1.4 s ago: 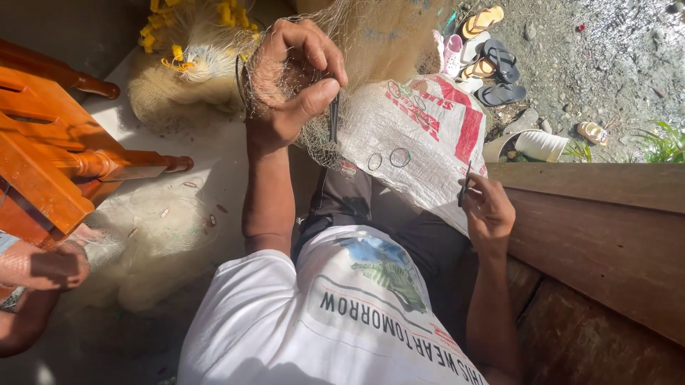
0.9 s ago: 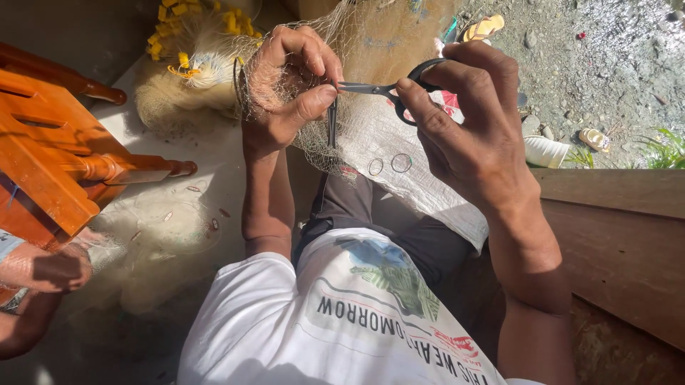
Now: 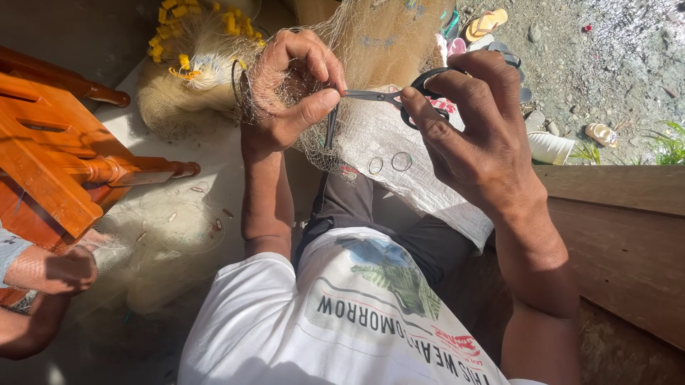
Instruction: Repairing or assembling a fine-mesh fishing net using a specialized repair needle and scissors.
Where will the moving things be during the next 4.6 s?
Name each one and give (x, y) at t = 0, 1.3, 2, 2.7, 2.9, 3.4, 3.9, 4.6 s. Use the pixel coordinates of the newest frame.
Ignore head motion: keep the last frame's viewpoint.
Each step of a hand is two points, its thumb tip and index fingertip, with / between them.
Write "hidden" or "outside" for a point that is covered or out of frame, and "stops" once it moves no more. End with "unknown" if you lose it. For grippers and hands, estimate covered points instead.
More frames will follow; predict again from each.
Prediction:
small black scissors: (398, 97) (393, 101) (396, 93) (396, 105) (392, 103) (386, 102) (386, 101) (485, 170)
black netting needle: (331, 125) (333, 127) (344, 112) (372, 111) stops
fine-mesh fishing net: (319, 83) (324, 84) (321, 80) (324, 84) (323, 85) (317, 86) (314, 88) (333, 90)
left hand: (331, 97)/(315, 76) (337, 99)/(315, 81) (332, 84)/(314, 75) (337, 88)/(327, 76) (340, 91)/(329, 78) (344, 91)/(332, 77) (344, 96)/(329, 78) (326, 86)/(312, 66)
right hand: (405, 99)/(403, 98) (404, 101)/(400, 98) (414, 105)/(411, 87) (410, 119)/(408, 98) (403, 119)/(402, 98) (388, 119)/(393, 99) (390, 118)/(390, 100) (479, 174)/(492, 163)

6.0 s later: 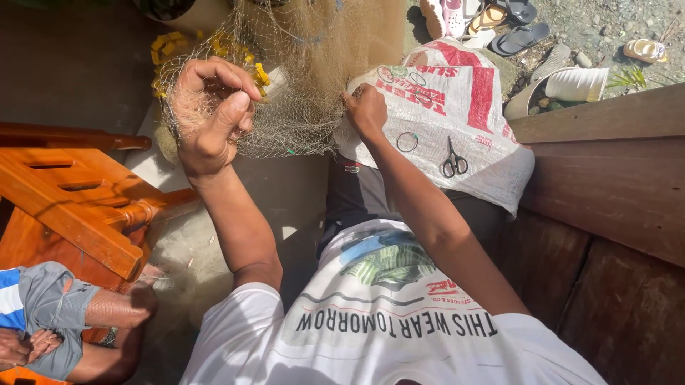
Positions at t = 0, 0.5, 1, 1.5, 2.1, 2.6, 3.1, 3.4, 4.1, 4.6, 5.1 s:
black netting needle: (348, 98) (417, 138) (675, 192) (574, 244) (229, 269) (68, 175) (118, 153) (89, 172) (217, 132) (179, 130) (218, 147)
fine-mesh fishing net: (278, 86) (281, 109) (301, 98) (229, 105) (206, 106) (182, 110) (178, 110) (170, 112) (225, 99) (210, 110) (217, 116)
left hand: (241, 99)/(230, 83) (240, 93)/(228, 89) (255, 95)/(241, 84) (207, 96)/(198, 80) (181, 89)/(170, 80) (170, 98)/(153, 93) (158, 93)/(139, 89) (131, 86)/(117, 78) (155, 63)/(160, 59) (182, 101)/(176, 88) (171, 103)/(174, 98)
right hand: (345, 94)/(357, 100) (403, 136)/(405, 132) (502, 179)/(511, 150) (647, 230)/(631, 204) (399, 183)/(394, 172) (233, 105)/(221, 60) (231, 94)/(235, 58) (268, 70)/(273, 69) (334, 55)/(358, 62) (323, 51)/(343, 33) (303, 80)/(325, 7)

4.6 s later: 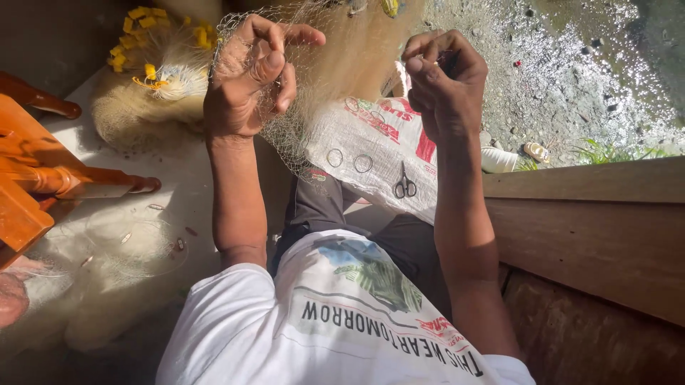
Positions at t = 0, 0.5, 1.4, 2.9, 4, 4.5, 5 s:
black netting needle: (444, 64) (418, 92) (415, 131) (421, 164) (363, 107) (385, 108) (393, 98)
fine-mesh fishing net: (300, 80) (304, 88) (288, 93) (295, 90) (274, 84) (290, 86) (286, 94)
left hand: (281, 63)/(277, 50) (271, 61)/(271, 58) (288, 93)/(254, 62) (288, 73)/(292, 47) (249, 56)/(254, 47) (283, 52)/(287, 59) (308, 69)/(311, 60)
right hand: (411, 67)/(427, 60) (369, 86)/(415, 37) (379, 113)/(383, 95) (400, 144)/(404, 132) (330, 91)/(372, 33) (349, 87)/(400, 34) (357, 76)/(416, 24)

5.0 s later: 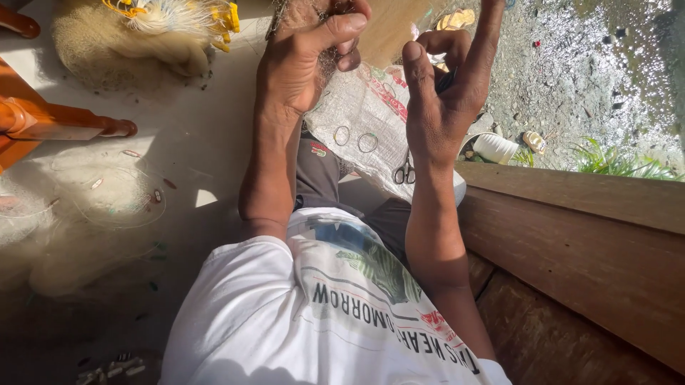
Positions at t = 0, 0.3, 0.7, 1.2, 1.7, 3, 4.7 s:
black netting needle: (445, 81) (450, 78) (466, 80) (576, 106) hidden (447, 35) (486, 252)
fine-mesh fishing net: (326, 53) (310, 36) (311, 24) (327, 43) (307, 39) (303, 54) (331, 100)
left hand: (360, 27)/(365, 16) (356, 33)/(360, 20) (350, 36)/(347, 23) (376, 56)/(377, 48) (352, 60)/(353, 39) (364, 58)/(363, 46) (332, 47)/(330, 48)
right hand: (409, 46)/outside (416, 41)/outside (435, 51)/outside (602, 95)/(588, 18) unknown

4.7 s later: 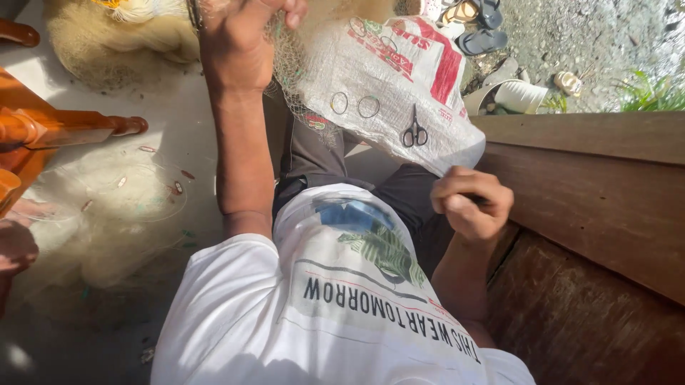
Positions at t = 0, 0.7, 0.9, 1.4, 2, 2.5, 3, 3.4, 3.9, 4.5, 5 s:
black netting needle: (476, 200) hidden hidden hidden hidden (352, 152) hidden hidden hidden hidden (380, 22)
fine-mesh fishing net: (287, 53) (332, 46) (339, 33) (378, 22) (341, 6) outside outside outside outside outside outside
left hand: outside outside outside (372, 23)/(380, 11) (352, 17)/(368, 10) outside outside outside outside outside outside
right hand: (450, 196)/(437, 188) (346, 193)/(341, 185) (342, 192)/(341, 184) (340, 180)/(336, 178) (340, 170)/(343, 168) (348, 155)/(342, 151) (372, 60)/(368, 36) outside outside outside/(332, 2) (336, 11)/outside

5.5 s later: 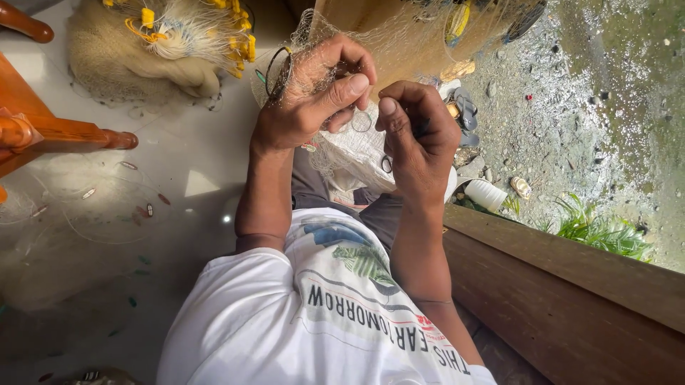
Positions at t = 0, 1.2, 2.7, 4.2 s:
black netting needle: (421, 127) (446, 116) (468, 142) (461, 102)
fine-mesh fishing net: (326, 59) (321, 63) (341, 86) (337, 68)
left hand: (359, 87)/(369, 78) (360, 70)/(363, 60) (396, 118)/(395, 106) (388, 83)/(390, 72)
right hand: (386, 105)/(387, 99) (411, 79)/(414, 85) (438, 113)/(457, 93) (509, 105)/(462, 61)

